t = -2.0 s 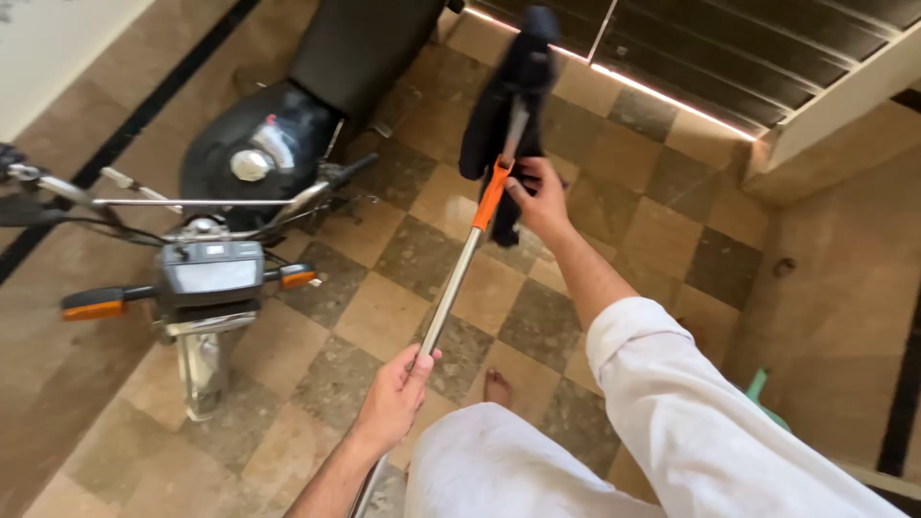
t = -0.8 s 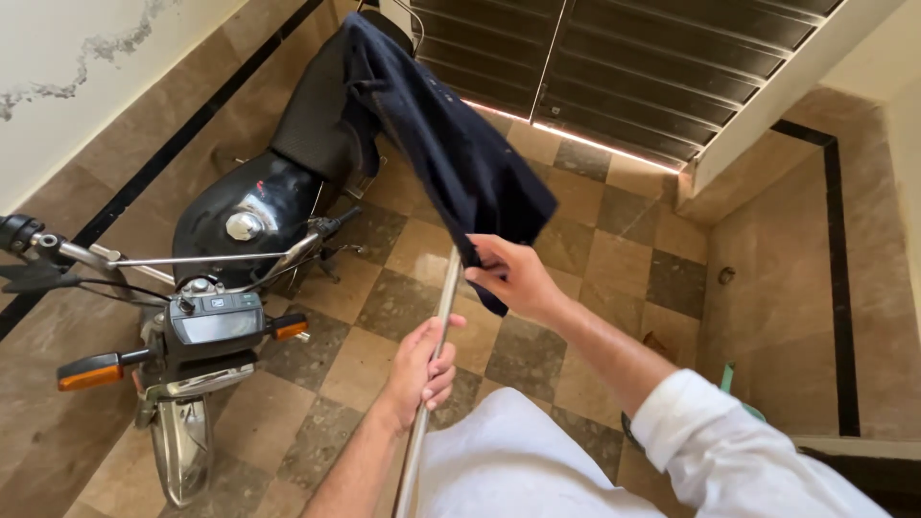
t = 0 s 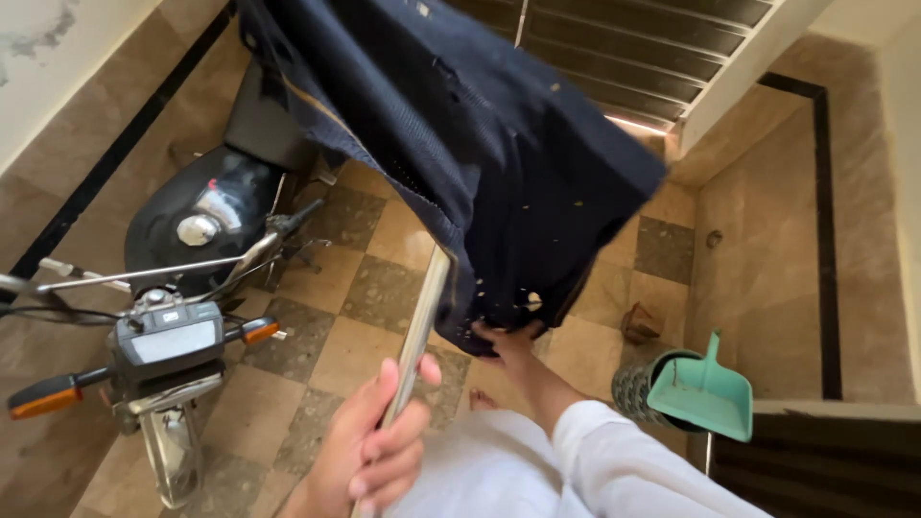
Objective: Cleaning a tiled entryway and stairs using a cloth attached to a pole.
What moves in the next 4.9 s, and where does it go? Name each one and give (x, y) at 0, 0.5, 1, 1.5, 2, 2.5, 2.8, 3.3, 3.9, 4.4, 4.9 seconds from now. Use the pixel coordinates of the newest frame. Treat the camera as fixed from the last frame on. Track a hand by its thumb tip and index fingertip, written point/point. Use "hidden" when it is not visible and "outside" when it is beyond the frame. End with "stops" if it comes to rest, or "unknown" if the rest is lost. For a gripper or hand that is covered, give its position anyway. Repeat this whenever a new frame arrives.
metal mop pole with orange fittings: (420, 328) (400, 370) (388, 396) (440, 311) (452, 305) (443, 298) (454, 305) (460, 327) (418, 302) (417, 313) (377, 348)
dark navy cloth: (482, 158) (421, 227) (527, 235) (492, 206) (459, 189) (469, 198) (375, 144) (432, 158) (423, 208) (439, 220) (418, 235)
right hand: (503, 326)/(526, 315) (542, 276)/(546, 271) (583, 62)/(592, 48) (557, 285)/(529, 285) (502, 181)/(504, 170) (505, 249)/(498, 241) (391, 154)/(380, 148) (348, 211)/(346, 210) (440, 124)/(405, 122) (490, 308)/(483, 321) (511, 241)/(493, 247)

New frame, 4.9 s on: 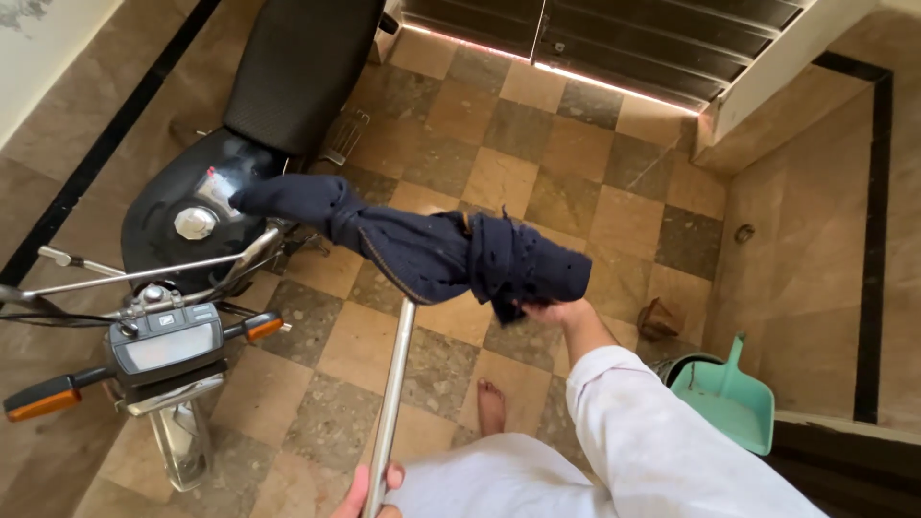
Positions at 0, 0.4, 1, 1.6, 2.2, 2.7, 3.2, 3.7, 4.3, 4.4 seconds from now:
metal mop pole with orange fittings: (394, 381) (407, 381) (443, 372) (504, 361) (487, 363) (442, 380) (425, 390) (533, 262) (557, 266) (539, 292)
dark navy cloth: (439, 252) (478, 253) (467, 272) (546, 281) (523, 264) (494, 290) (470, 316) (569, 183) (602, 175) (593, 198)
left hand: (363, 463)/(394, 471) (385, 437)/(412, 441) (431, 387)/(451, 393) (504, 392)/(498, 401) (487, 425)/(484, 432) (422, 456)/(423, 434) (395, 463)/(398, 434) (526, 319)/(521, 303) (540, 339)/(530, 324) (514, 380)/(506, 362)
right hand: (537, 263)/(517, 267) (539, 215)/(528, 198) (486, 395)/(439, 355) (507, 349)/(506, 346) (482, 405)/(470, 395) (422, 430)/(427, 414) (391, 424)/(411, 419) (516, 298)/(518, 294) (542, 323)/(543, 301) (524, 358)/(528, 338)

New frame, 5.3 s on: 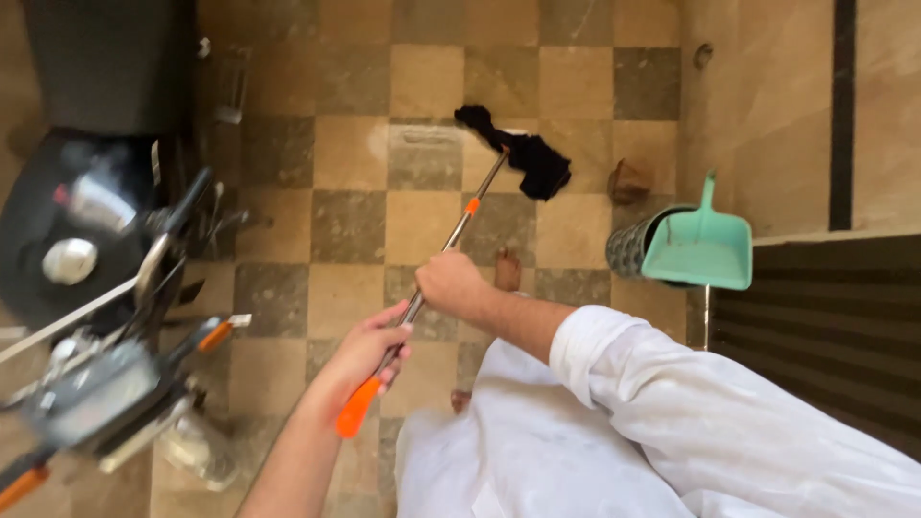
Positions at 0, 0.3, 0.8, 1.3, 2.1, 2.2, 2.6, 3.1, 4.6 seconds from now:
metal mop pole with orange fittings: (449, 245) (529, 188) (487, 249) (368, 358) (465, 240) (469, 235) (441, 174) (422, 146) hidden
dark navy cloth: (524, 151) (583, 91) (557, 143) (479, 289) (567, 184) (576, 169) (560, 95) (537, 96) hidden
larger brown brick piece: (630, 180) (630, 180) (630, 180) (630, 180) (630, 180) (630, 180) (630, 180) (630, 180) (609, 230)
left hand: (406, 331)/(409, 304) (511, 258)/(503, 236) (447, 338)/(446, 311) (249, 469)/(269, 431) (398, 302)/(402, 278) (398, 297)/(400, 276) (344, 269)/(350, 254) (440, 148)/(428, 152) unknown
right hand: (431, 290)/(439, 291) (516, 231)/(518, 220) (456, 304)/(475, 293) (317, 407)/(326, 411) (423, 268)/(430, 271) (428, 268)/(430, 270) (398, 225)/(402, 217) (481, 159)/(484, 154) (624, 222)/(624, 248)

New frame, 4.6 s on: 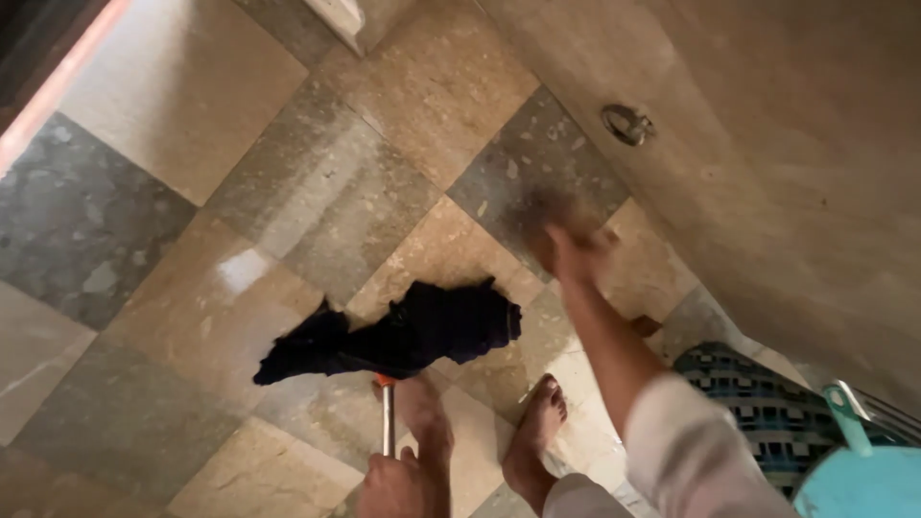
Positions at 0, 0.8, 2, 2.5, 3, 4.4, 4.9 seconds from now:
metal mop pole with orange fittings: hidden (409, 413) hidden (390, 376) (486, 360) outside outside
dark navy cloth: hidden (414, 314) hidden (418, 286) (522, 284) (366, 439) (356, 480)
mint green dustpan: (868, 482) (868, 482) (868, 482) (868, 482) (868, 482) (513, 389) outside
patterned woven waste bin: (755, 410) (755, 410) (755, 410) (755, 410) (755, 410) (465, 448) outside
larger brown brick piece: (550, 223) (439, 95) (439, 95) (439, 95) (439, 95) hidden hidden
smaller brown brick piece: (642, 328) (642, 328) (466, 139) outside stops
right hand: (564, 222)/(595, 224) (602, 226)/(660, 214) (470, 159)/(494, 163) (601, 267)/(598, 271) outside/(911, 443) (451, 382)/(478, 345) (423, 426)/(445, 389)

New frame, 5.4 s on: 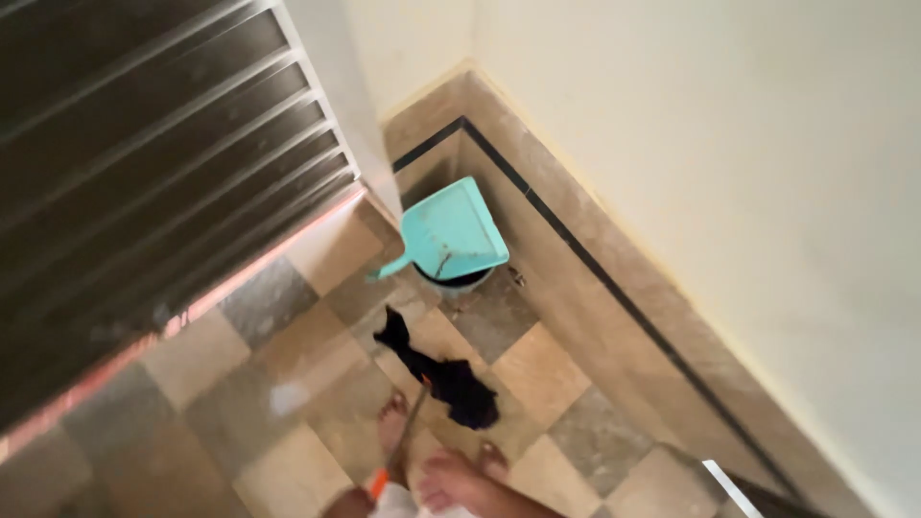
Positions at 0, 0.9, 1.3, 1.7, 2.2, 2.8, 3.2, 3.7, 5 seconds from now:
metal mop pole with orange fittings: (396, 453) outside outside outside outside outside outside outside (553, 505)
dark navy cloth: (443, 378) (406, 503) (415, 516) outside outside outside (521, 479) (484, 496) (459, 401)
left hand: (393, 496)/(393, 489) outside outside outside outside outside outside outside (575, 506)/(561, 479)
right hand: (432, 484)/(429, 484) outside outside outside outside outside outside outside outside

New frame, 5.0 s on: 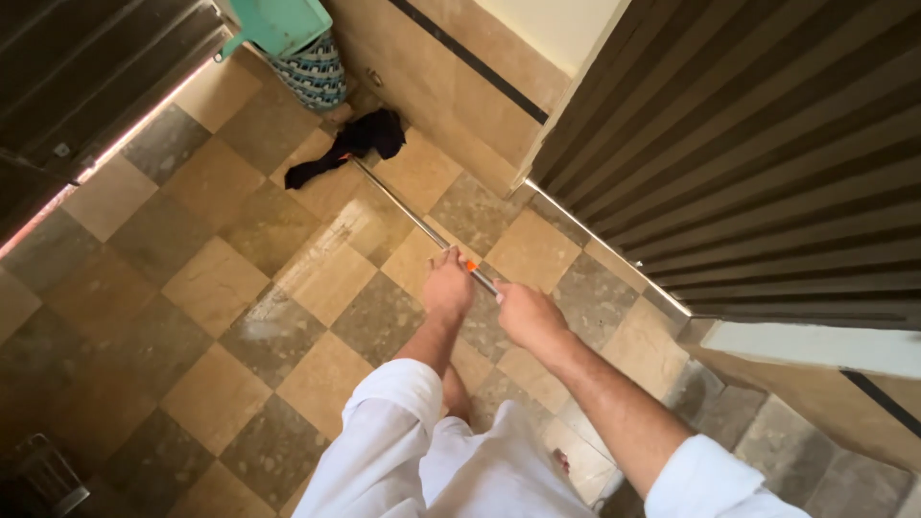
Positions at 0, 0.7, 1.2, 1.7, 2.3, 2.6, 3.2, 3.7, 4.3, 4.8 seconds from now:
metal mop pole with orange fittings: (439, 240) (624, 389) (526, 297) (428, 259) (603, 454) (582, 478) (457, 485) (501, 315) (524, 371) (519, 359)
dark navy cloth: (353, 144) (486, 275) (423, 188) (369, 152) (531, 349) (581, 398) (570, 400) (583, 254) (582, 275) (600, 293)
left hand: (463, 257)/(455, 247) (681, 481)/(670, 408) (570, 369)/(556, 311) (469, 306)/(464, 289) outside outside outside (434, 392)/(449, 398) (502, 514)/(506, 515) (471, 462)/(474, 474)
right hand: (501, 296)/(496, 285) (784, 513)/(760, 480) (623, 378)/(613, 364) (481, 306)/(470, 316) (635, 423)/(609, 402) (585, 474)/(560, 445) (420, 457)/(433, 452) (481, 310)/(498, 310) (514, 373)/(522, 363) (512, 351)/(517, 345)

